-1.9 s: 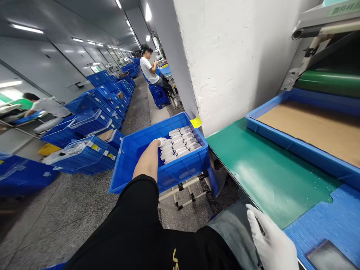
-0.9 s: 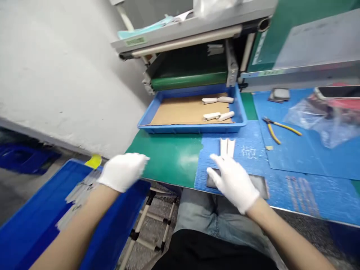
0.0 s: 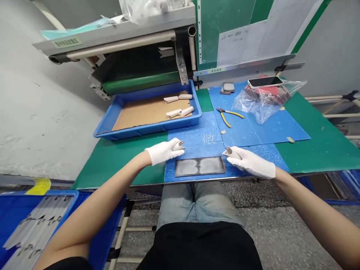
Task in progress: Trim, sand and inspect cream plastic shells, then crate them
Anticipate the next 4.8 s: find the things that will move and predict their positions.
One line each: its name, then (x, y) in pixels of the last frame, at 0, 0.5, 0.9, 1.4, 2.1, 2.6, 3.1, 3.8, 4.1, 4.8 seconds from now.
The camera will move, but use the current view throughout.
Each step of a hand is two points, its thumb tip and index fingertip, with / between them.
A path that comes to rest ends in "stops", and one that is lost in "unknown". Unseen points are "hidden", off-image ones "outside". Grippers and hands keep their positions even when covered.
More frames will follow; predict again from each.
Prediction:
cream plastic shell: (177, 146) (181, 165) (186, 166) (186, 166) (177, 167) (177, 163) (184, 165) (179, 176) (179, 165) (185, 158)
cream plastic shell: (231, 152) (216, 161) (204, 161) (203, 161) (218, 160) (210, 160) (211, 160) (219, 170) (216, 161) (204, 156)
left hand: (181, 152)/(179, 149) (189, 166)/(183, 163) (187, 169)/(181, 166) (187, 168)/(181, 166) (181, 166)/(174, 166) (181, 165)/(176, 163) (188, 167)/(183, 164) (184, 178)/(180, 174) (184, 166)/(184, 162) (185, 153)/(194, 162)
right hand: (228, 157)/(228, 158) (211, 162)/(212, 159) (207, 164)/(209, 161) (207, 164)/(209, 161) (217, 162)/(222, 160) (210, 164)/(213, 161) (211, 165)/(214, 161) (218, 173)/(218, 167) (214, 163)/(212, 160) (208, 149)/(198, 159)

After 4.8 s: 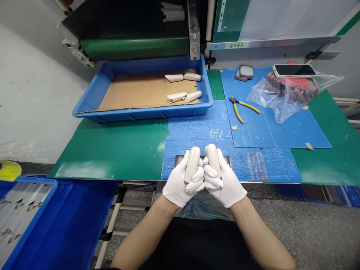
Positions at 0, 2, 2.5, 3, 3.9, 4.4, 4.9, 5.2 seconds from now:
cream plastic shell: (192, 164) (174, 165) (175, 160) (178, 177) (184, 176) (158, 171) (183, 160) (180, 161)
cream plastic shell: (213, 160) (255, 148) (254, 147) (251, 146) (210, 168) (215, 163) (220, 159) (223, 162)
left hand: (188, 152)/(200, 166) (178, 165)/(171, 155) (179, 160)/(171, 149) (181, 173)/(177, 165) (180, 163)/(195, 175) (169, 178)/(159, 174) (186, 162)/(178, 158) (187, 162)/(180, 158)
right hand: (217, 150)/(205, 162) (254, 143)/(249, 146) (254, 142)/(250, 148) (253, 143)/(250, 149) (215, 158)/(203, 172) unknown

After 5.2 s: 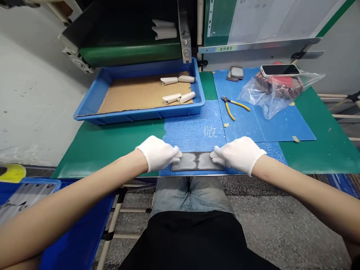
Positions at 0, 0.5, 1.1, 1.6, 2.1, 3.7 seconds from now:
cream plastic shell: (176, 157) (179, 158) (178, 165) (175, 164) (182, 169) (183, 163)
cream plastic shell: (216, 156) (212, 154) (213, 160) (215, 163) (227, 161) (208, 161)
left hand: (183, 157)/(177, 154) (184, 161)/(178, 156) (184, 167)/(179, 162) (185, 167)/(180, 160) (184, 178)/(183, 164) (181, 167)/(180, 160)
right hand: (210, 157)/(216, 153) (208, 158)/(213, 154) (206, 162)/(209, 155) (206, 166)/(209, 158) (225, 170)/(219, 156) (207, 166)/(207, 154)

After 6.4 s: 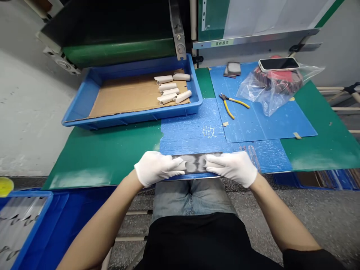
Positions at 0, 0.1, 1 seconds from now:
cream plastic shell: (178, 165) (171, 168) (178, 169)

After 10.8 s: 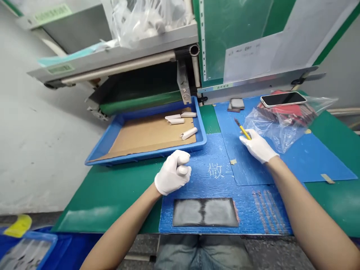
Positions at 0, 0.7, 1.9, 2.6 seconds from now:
yellow-handled cutting pliers: (243, 130) (204, 163) (200, 170) (200, 172)
right hand: (242, 139)/(242, 137) (218, 166)/(208, 149) (212, 171)/(204, 156) (211, 173)/(204, 163)

